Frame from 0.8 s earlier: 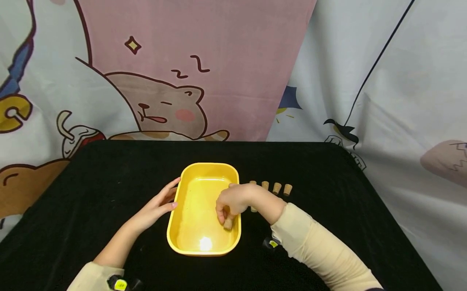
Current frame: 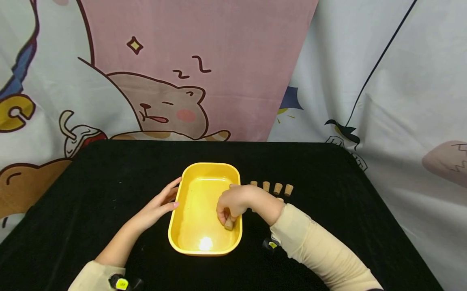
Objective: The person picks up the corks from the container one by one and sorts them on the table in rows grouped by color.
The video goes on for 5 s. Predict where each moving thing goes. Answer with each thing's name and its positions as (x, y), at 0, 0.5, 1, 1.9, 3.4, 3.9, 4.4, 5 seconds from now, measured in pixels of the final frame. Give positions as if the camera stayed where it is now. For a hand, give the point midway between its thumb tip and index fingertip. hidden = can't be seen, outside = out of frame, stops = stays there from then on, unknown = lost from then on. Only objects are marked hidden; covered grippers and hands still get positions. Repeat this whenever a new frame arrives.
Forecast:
tan cork stopper: (229, 223) (226, 222) (231, 231) (231, 233) (227, 230) (218, 210) (238, 196) (278, 192)
right hand: (234, 224) (232, 222) (226, 219) (235, 235) (230, 235) (221, 213) (240, 197) (283, 193)

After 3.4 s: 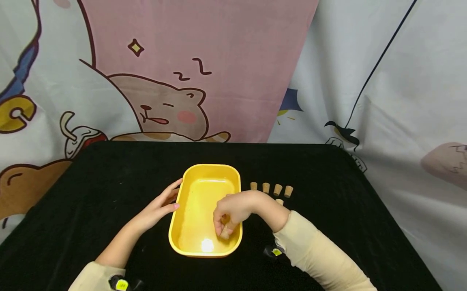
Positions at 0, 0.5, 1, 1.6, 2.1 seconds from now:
tan cork stopper: (227, 231) (218, 211) (238, 197) (277, 193) (293, 202)
right hand: (230, 236) (221, 215) (240, 198) (283, 195) (297, 205)

